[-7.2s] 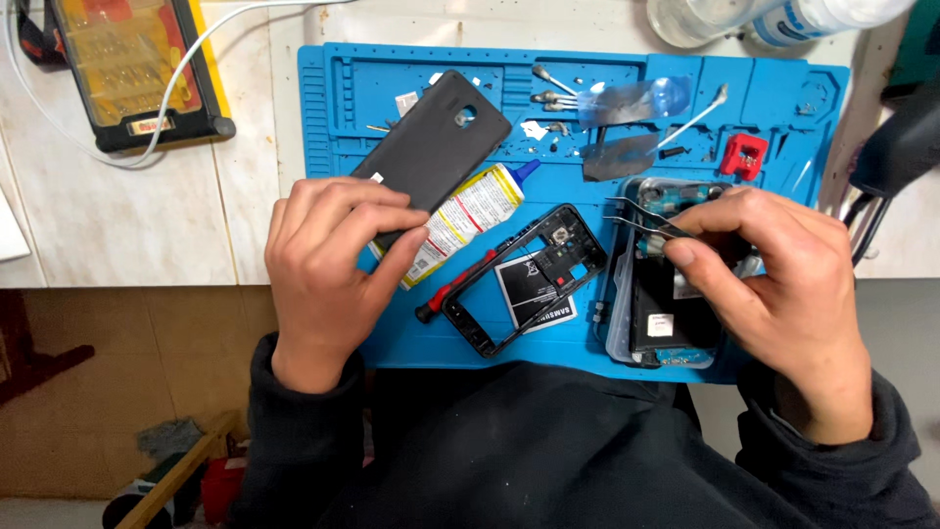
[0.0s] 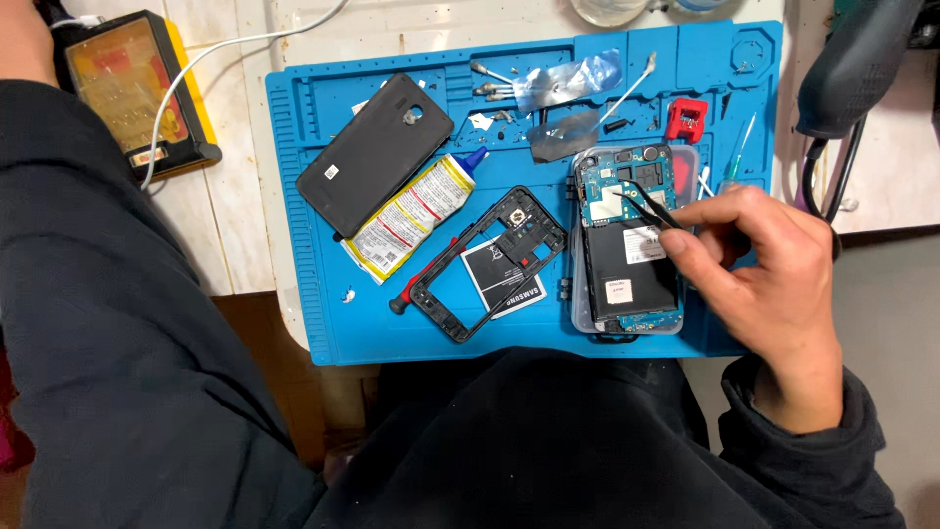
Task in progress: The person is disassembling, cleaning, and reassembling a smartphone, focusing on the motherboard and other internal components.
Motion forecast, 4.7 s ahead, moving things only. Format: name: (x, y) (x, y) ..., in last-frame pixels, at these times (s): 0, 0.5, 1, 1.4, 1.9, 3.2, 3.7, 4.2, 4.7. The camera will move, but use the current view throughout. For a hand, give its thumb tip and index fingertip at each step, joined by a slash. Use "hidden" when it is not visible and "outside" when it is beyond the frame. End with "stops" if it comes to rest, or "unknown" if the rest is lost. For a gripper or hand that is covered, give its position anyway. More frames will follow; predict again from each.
curved metal tweezers: (658, 213) (654, 211) (675, 211) (773, 209) (782, 175) (700, 287) (699, 274) (685, 280) (619, 252)
phone body with exposed motherboard: (629, 242) (629, 242) (629, 242) (629, 242) (629, 242) (619, 236) (606, 231) (560, 231) (366, 247)
clear plastic box: (634, 241) (634, 241) (634, 241) (634, 241) (634, 241) (635, 235) (618, 226) (575, 220) (403, 235)
right hand: (669, 231)/(685, 225) (664, 228)/(681, 223) (689, 231)/(706, 224) (773, 219)/(791, 231) (766, 200)/(794, 197) (669, 298)/(677, 222) (692, 287)/(663, 214) (685, 295)/(637, 204) (631, 238)/(594, 209)

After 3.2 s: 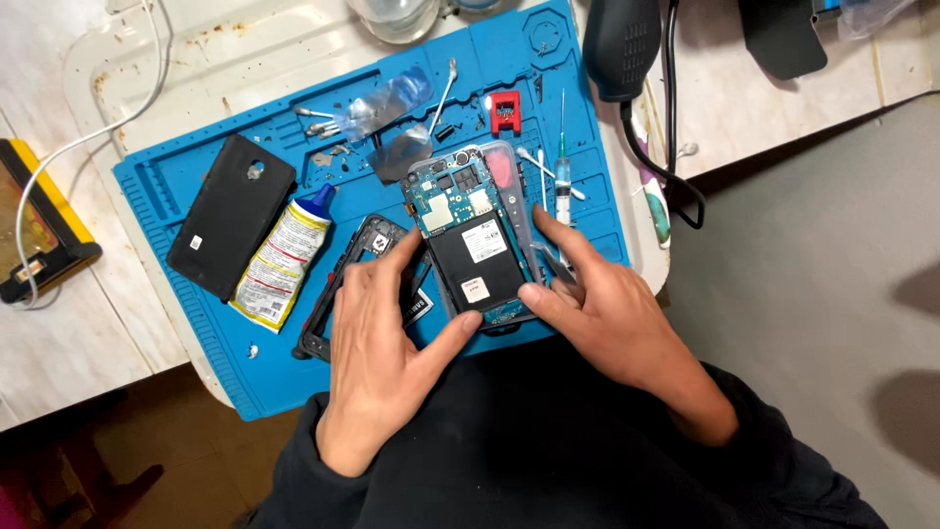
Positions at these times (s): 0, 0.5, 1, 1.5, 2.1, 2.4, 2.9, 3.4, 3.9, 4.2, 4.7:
curved metal tweezers: (558, 267) (530, 263) (493, 279) (460, 259) (437, 244) (460, 272) (503, 326) (395, 237) (422, 268) (453, 280) (493, 261)
phone body with exposed motherboard: (470, 240) (446, 242) (391, 256) (230, 311) (180, 318) (168, 312) (126, 313) (186, 312) (230, 299) (270, 296) (391, 278)
clear plastic box: (483, 235) (454, 234) (402, 242) (266, 290) (208, 292) (199, 284) (162, 284) (213, 293) (244, 288) (279, 284) (397, 272)
black phone midframe: (357, 272) (357, 272) (357, 272) (357, 272) (363, 307) (394, 261) (469, 264) stops
small camera module: hidden hidden hidden hidden (366, 235) (366, 235) (366, 235) (363, 241) (403, 273) (433, 287) (466, 275)
left hand: (473, 313)/(404, 223) (441, 288)/(396, 233) (375, 287)/(321, 235) (215, 334)/(235, 275) (157, 355)/(171, 293) (142, 353)/(157, 282) (102, 355)/(106, 274) (159, 350)/(167, 275) (202, 344)/(197, 268) (240, 335)/(232, 258) (357, 314)/(346, 226)
right hand: (524, 288)/(531, 209) (509, 282)/(500, 210) (477, 299)/(450, 215) (449, 249)/(427, 224) (411, 268)/(435, 237) (480, 248)/(492, 226) (496, 320)/(508, 313) (384, 249)/(385, 224) (413, 254)/(419, 249) (453, 273)/(457, 264) (471, 276)/(490, 281)

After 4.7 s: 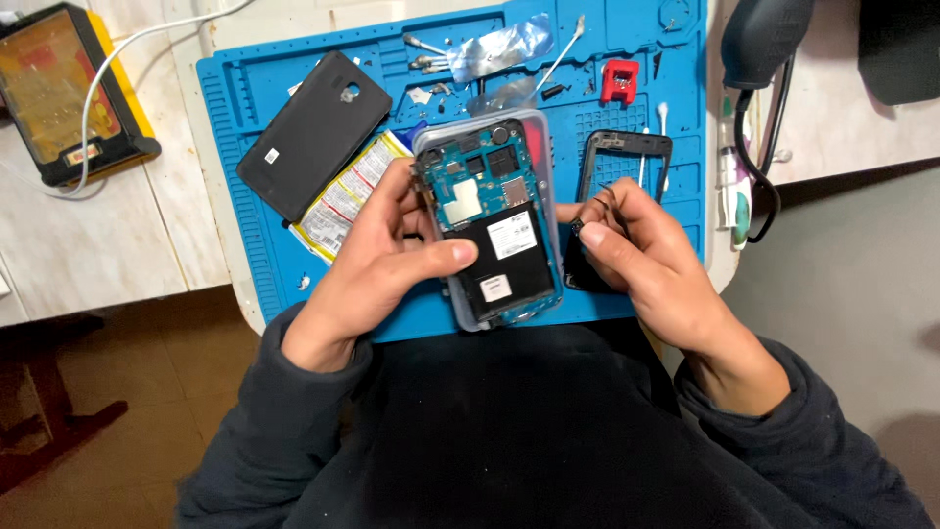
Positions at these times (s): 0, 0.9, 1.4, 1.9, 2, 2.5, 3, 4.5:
curved metal tweezers: (611, 217) (643, 208) (658, 206) (609, 221) (603, 215) (593, 227) (593, 237) (578, 250)
phone body with exposed motherboard: (489, 222) (525, 187) (515, 190) stops
clear plastic box: (493, 217) (527, 187) (515, 190) stops
small camera module: (579, 228) (600, 212) (619, 209) (562, 216) (551, 223) (539, 226) (540, 241) (489, 240)
Samsung battery: (457, 246) (457, 246) (457, 246) (453, 254) (450, 254) (436, 261) (421, 263) (421, 263)
left hand: (466, 245)/(455, 160) (513, 210)/(454, 108) (497, 282)/(448, 175) (481, 275)/(451, 190) (478, 273)/(452, 193) (459, 273)/(433, 200) (478, 269)/(463, 223) (493, 248)/(479, 226)
right hand: (586, 228)/(599, 239) (614, 215)/(624, 225) (621, 211)/(632, 218) (576, 220)/(588, 217) (568, 221)/(579, 217) (555, 228)/(567, 225) (554, 239)/(566, 240) (565, 266)/(557, 220)

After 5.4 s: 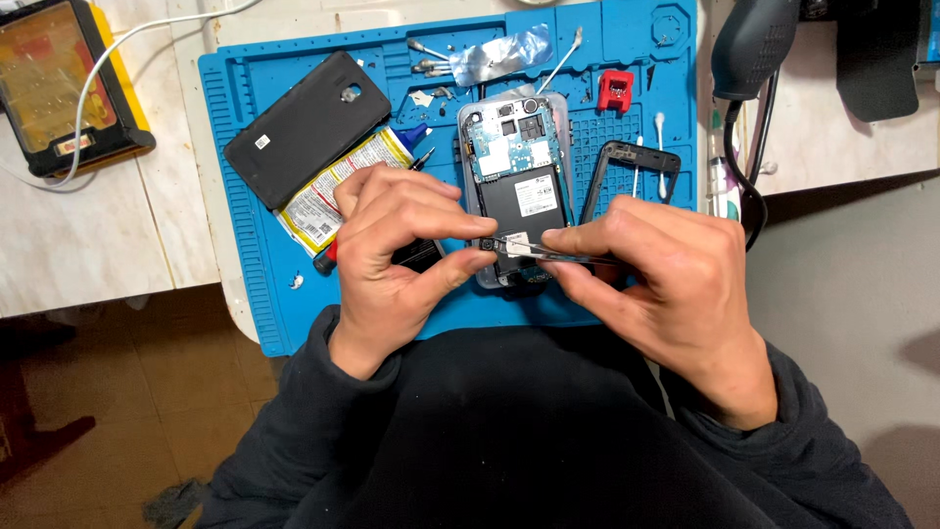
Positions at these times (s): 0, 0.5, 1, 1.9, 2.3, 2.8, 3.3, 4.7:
curved metal tweezers: (555, 256) (557, 260) (560, 261) (528, 247) (522, 286) (507, 305) (488, 259) (452, 235)
small camera module: (489, 244) (489, 241) (497, 227) (487, 201) (497, 206) (506, 205) (549, 205) (545, 228)
left hand: (492, 253)/(483, 229) (490, 251)/(482, 226) (517, 263)/(491, 239) (504, 234)/(505, 227) (492, 245)/(514, 248) (487, 250)/(496, 258) (498, 285)/(461, 263) (482, 240)/(474, 222)
right hand: (545, 256)/(553, 243) (538, 256)/(553, 249) (531, 262)/(551, 250) (537, 259)/(542, 247) (531, 279)/(491, 293) (516, 286)/(485, 302) (502, 262)/(473, 259) (516, 247)/(524, 212)

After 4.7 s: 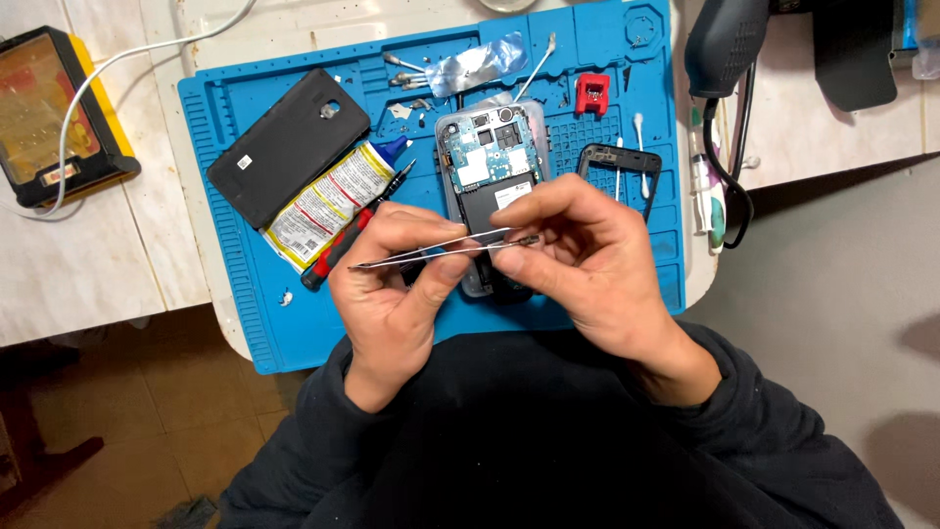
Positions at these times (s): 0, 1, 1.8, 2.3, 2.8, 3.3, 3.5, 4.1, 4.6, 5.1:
curved metal tweezers: (433, 251) (399, 248) (420, 262) (423, 261) (416, 264) (421, 257) (423, 256) (439, 258) (453, 254) (421, 283)
small camera module: (526, 240) (532, 221) (509, 257) (504, 258) (494, 259) (500, 254) (500, 253) (516, 249) (531, 245) (507, 261)
left hand: (464, 255)/(455, 237) (431, 252)/(408, 231) (444, 272)/(430, 248) (443, 275)/(438, 254) (440, 274)/(432, 257) (445, 266)/(435, 248) (447, 263)/(438, 250) (477, 260)/(459, 247) (488, 253)/(472, 240) (459, 283)/(442, 266)
right hand: (498, 259)/(506, 224) (540, 228)/(562, 204) (517, 274)/(538, 246) (507, 280)/(531, 255) (499, 276)/(519, 249) (506, 276)/(525, 229) (518, 267)/(536, 219) (578, 220)/(590, 222) (656, 142)/(672, 148) (636, 134)/(663, 141)

